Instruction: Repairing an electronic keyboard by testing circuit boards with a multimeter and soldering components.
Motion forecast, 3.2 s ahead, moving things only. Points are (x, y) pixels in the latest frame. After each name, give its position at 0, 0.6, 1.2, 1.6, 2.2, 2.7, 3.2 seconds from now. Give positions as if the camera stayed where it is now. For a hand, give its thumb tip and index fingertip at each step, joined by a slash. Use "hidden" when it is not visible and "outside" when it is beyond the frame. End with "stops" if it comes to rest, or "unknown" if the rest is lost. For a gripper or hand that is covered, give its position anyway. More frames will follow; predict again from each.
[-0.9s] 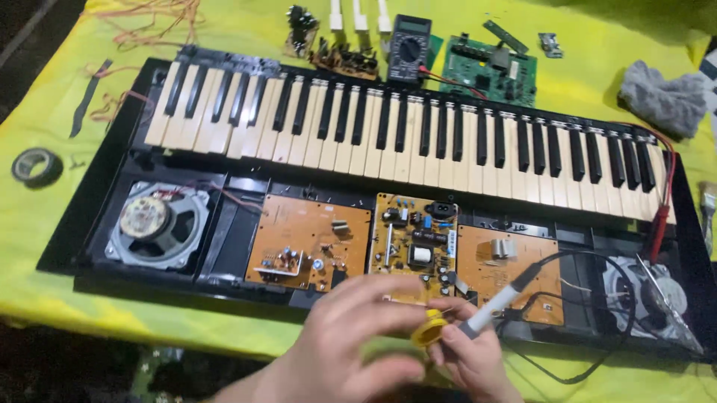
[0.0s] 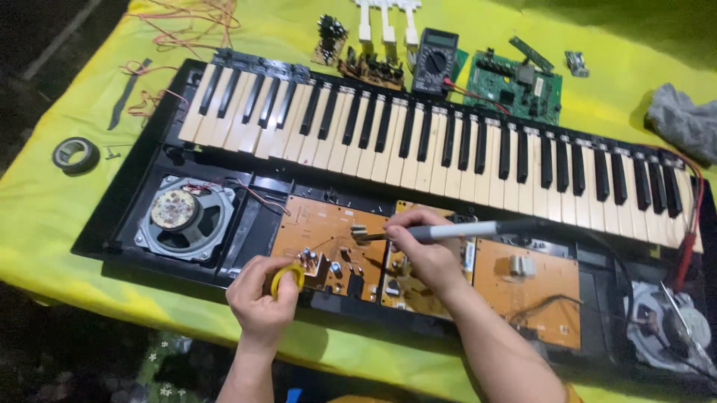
white and gray soldering iron: (454, 231) (420, 249) (415, 252) (415, 253) (423, 251) (412, 254) (426, 251)
left hand: (285, 270)/(291, 265) (284, 271)/(291, 266) (294, 271)/(298, 267) (296, 273)/(301, 268) (297, 273)/(301, 268) (287, 270)/(292, 266) (271, 273)/(277, 266)
right hand: (389, 227)/(387, 226) (367, 245)/(369, 238) (366, 246)/(370, 238) (369, 244)/(370, 240) (371, 246)/(372, 238) (366, 248)/(366, 237) (376, 244)/(377, 240)

